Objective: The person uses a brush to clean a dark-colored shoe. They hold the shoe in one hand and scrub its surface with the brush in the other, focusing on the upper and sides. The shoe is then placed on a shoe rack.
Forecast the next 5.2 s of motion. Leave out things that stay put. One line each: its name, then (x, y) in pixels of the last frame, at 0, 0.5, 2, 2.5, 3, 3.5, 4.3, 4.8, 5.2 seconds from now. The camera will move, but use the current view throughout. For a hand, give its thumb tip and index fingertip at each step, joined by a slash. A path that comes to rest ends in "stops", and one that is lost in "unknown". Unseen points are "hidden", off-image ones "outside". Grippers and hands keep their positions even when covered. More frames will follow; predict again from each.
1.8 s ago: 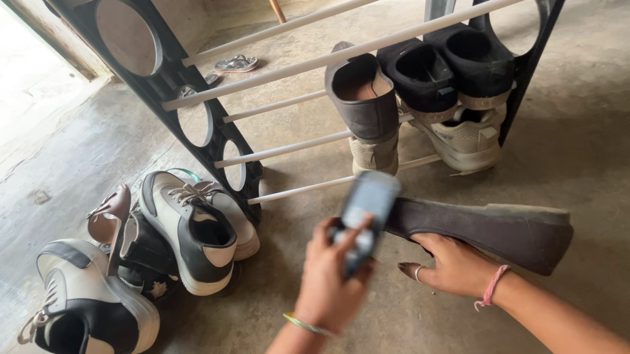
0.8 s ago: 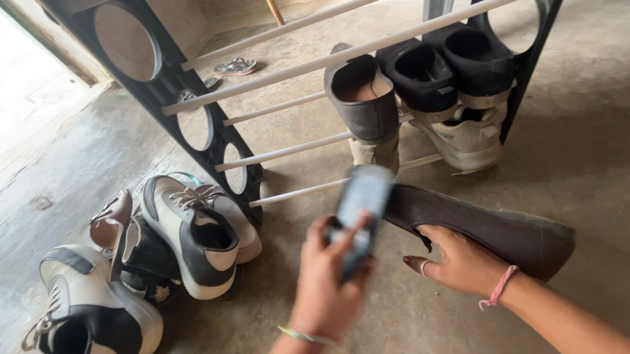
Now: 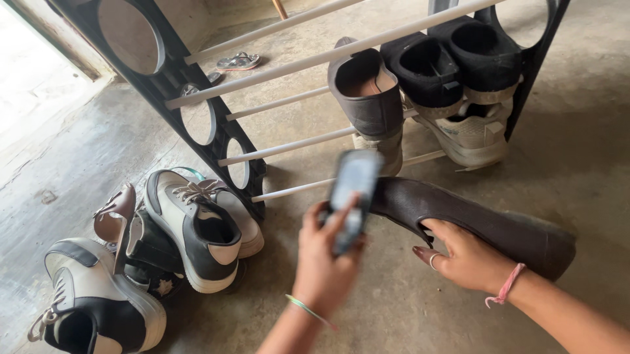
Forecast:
dark brown loafer: (469, 224) (474, 226) (458, 224) (453, 224) (459, 223) (465, 223) (454, 220) stops
black shoe brush: (350, 203) (368, 211) (337, 217) (325, 224) (338, 220) (338, 220) (396, 211) (394, 210) (412, 223)
left hand: (364, 239)/(358, 196) (373, 253)/(376, 203) (351, 241)/(344, 201) (342, 239)/(333, 199) (353, 247)/(350, 206) (353, 246)/(350, 204) (393, 261)/(398, 214) (388, 261)/(396, 214) (400, 272)/(415, 230)
right hand: (420, 254)/(427, 228) (434, 252)/(424, 222) (435, 259)/(414, 231) (432, 259)/(415, 230) (430, 256)/(418, 232) (432, 260)/(415, 233) (411, 254)/(412, 228) (418, 256)/(413, 226) (425, 255)/(418, 236)

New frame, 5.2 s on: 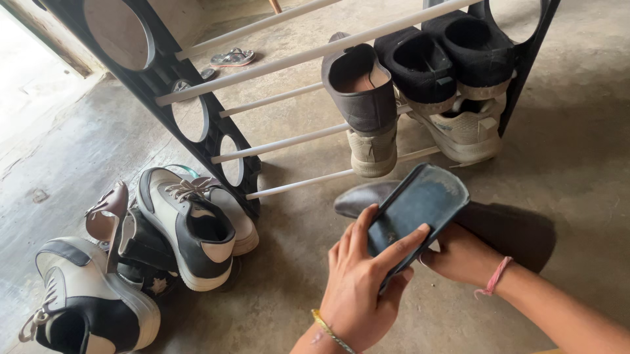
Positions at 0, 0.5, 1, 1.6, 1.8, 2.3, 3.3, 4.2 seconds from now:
dark brown loafer: (455, 218) (434, 238) (443, 247) (436, 256) (422, 258) (416, 258) (419, 221) (418, 225)
black shoe brush: (409, 222) (402, 218) (387, 224) (363, 249) (348, 253) (345, 276) (418, 236) (356, 235)
left hand: (397, 272)/(412, 229) (396, 271)/(405, 222) (391, 267)/(392, 221) (374, 250)/(363, 218) (356, 249)/(340, 225) (346, 257)/(334, 246) (432, 290)/(414, 240) (374, 249)/(362, 217)
right hand: (423, 254)/(416, 236) (436, 212)/(425, 218) (493, 160)/(408, 198) (418, 207)/(396, 221) (417, 220)/(408, 213) (457, 306)/(472, 287) (460, 191)/(460, 200) (458, 186)/(457, 203)

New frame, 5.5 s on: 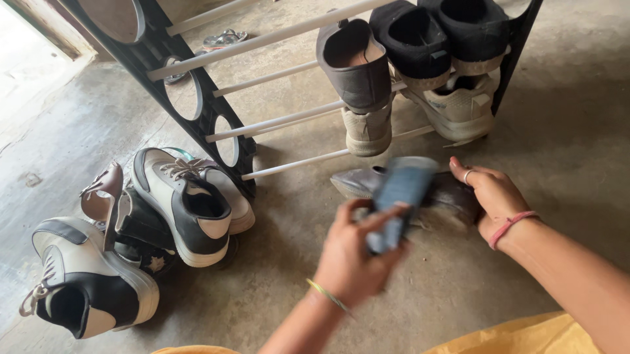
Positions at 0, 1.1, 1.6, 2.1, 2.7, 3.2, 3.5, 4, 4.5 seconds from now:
dark brown loafer: (411, 195) (409, 201) (410, 203) (410, 203) (409, 203) (396, 221) (393, 221) (388, 198) (385, 191)
black shoe brush: (396, 206) (357, 207) (368, 209) (371, 211) (350, 215) (323, 236) (324, 243) (379, 208) (355, 202)
left hand: (401, 249)/(397, 208) (371, 233)/(366, 196) (379, 236)/(373, 199) (387, 238)/(380, 201) (367, 236)/(355, 199) (325, 223)/(316, 211) (330, 233)/(316, 218) (389, 261)/(383, 213) (365, 241)/(360, 202)
right hand: (453, 160)/(449, 172) (453, 163)/(446, 176) (453, 165)/(445, 176) (449, 167)/(443, 179) (447, 170)/(444, 184) (451, 203)/(471, 191) (451, 220)/(454, 216) (420, 222)/(439, 138) (410, 212)/(454, 125)

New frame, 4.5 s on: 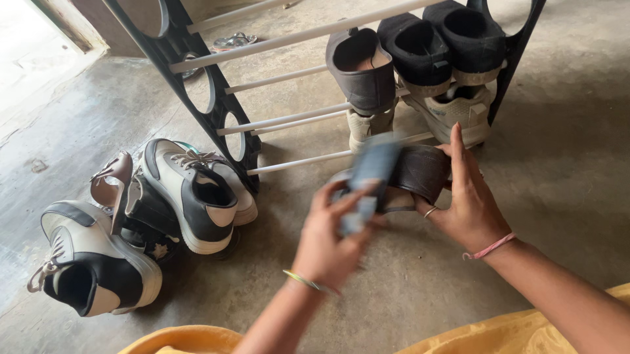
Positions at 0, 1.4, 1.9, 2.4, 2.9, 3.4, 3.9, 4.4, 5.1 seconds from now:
black shoe brush: (366, 189) (327, 198) (314, 213) (321, 208) (326, 203) (336, 203) (357, 189) (377, 185) (324, 208)
left hand: (374, 224)/(371, 189) (330, 194)/(324, 172) (319, 203)/(313, 189) (331, 205)/(324, 183) (335, 207)/(328, 179) (342, 211)/(338, 181) (356, 214)/(358, 179) (369, 219)/(372, 179) (335, 207)/(331, 179)
right hand: (415, 202)/(460, 121) (422, 196)/(446, 125) (426, 203)/(440, 129) (428, 203)/(439, 133) (427, 203)/(438, 133) (431, 206)/(439, 137) (431, 203)/(441, 134) (431, 205)/(440, 134) (426, 202)/(442, 131)

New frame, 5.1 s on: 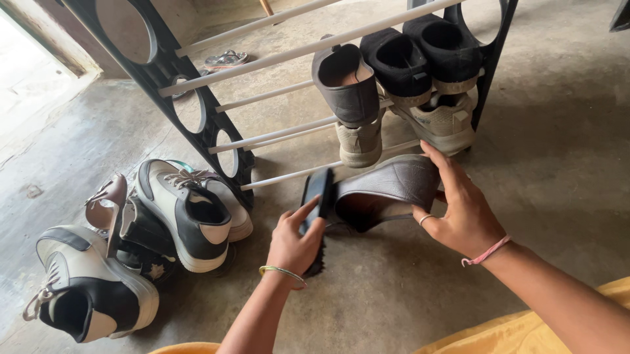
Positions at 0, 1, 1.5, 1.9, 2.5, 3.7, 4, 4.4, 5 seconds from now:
dark brown loafer: (380, 194) (386, 191) (380, 193) (400, 211) (406, 220) (405, 201) (411, 194) (426, 191) (428, 194)
black shoe brush: (315, 218) (355, 200) (367, 198) (310, 236) (326, 234) (366, 197) (312, 194) (353, 184) (325, 189)
left hand: (325, 217)/(321, 189) (348, 226)/(354, 187) (365, 236)/(364, 193) (297, 222)/(306, 231) (317, 216)/(326, 230) (377, 237)/(372, 189) (328, 208)/(309, 171) (362, 225)/(356, 178) (338, 212)/(332, 170)
right hand: (413, 209)/(423, 141) (411, 209)/(426, 139) (412, 215)/(425, 145) (455, 204)/(471, 167) (415, 231)/(453, 243) (425, 145)/(364, 176) (425, 147)/(363, 182) (418, 162)/(390, 177) (390, 228)/(378, 194)

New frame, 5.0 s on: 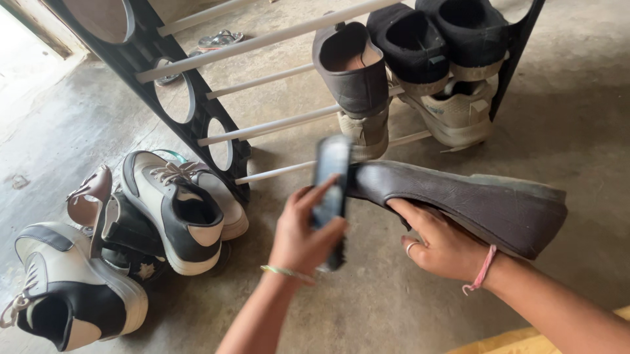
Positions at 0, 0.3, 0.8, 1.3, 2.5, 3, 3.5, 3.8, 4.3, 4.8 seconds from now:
dark brown loafer: (453, 203) (451, 203) (443, 211) (442, 214) (425, 220) (419, 223) (419, 221) (395, 221) (396, 223) (396, 215)
black shoe brush: (332, 199) (402, 200) (388, 209) (404, 215) (379, 202) (376, 213) (376, 212) (324, 200) (325, 197) (335, 204)
left hand: (347, 227)/(340, 175) (384, 261)/(393, 199) (391, 261)/(386, 199) (408, 270)/(405, 206) (393, 245)/(378, 188) (392, 252)/(375, 194) (394, 248)/(372, 193) (345, 216)/(312, 171) (346, 215)/(314, 171) (352, 216)/(317, 173)
right hand: (406, 241)/(392, 201) (411, 240)/(394, 221) (462, 149)/(392, 180) (492, 141)/(402, 174) (490, 146)/(393, 179) (475, 144)/(389, 181) (481, 139)/(394, 180) (468, 149)/(378, 194) (464, 146)/(373, 191) (463, 145)/(373, 186)

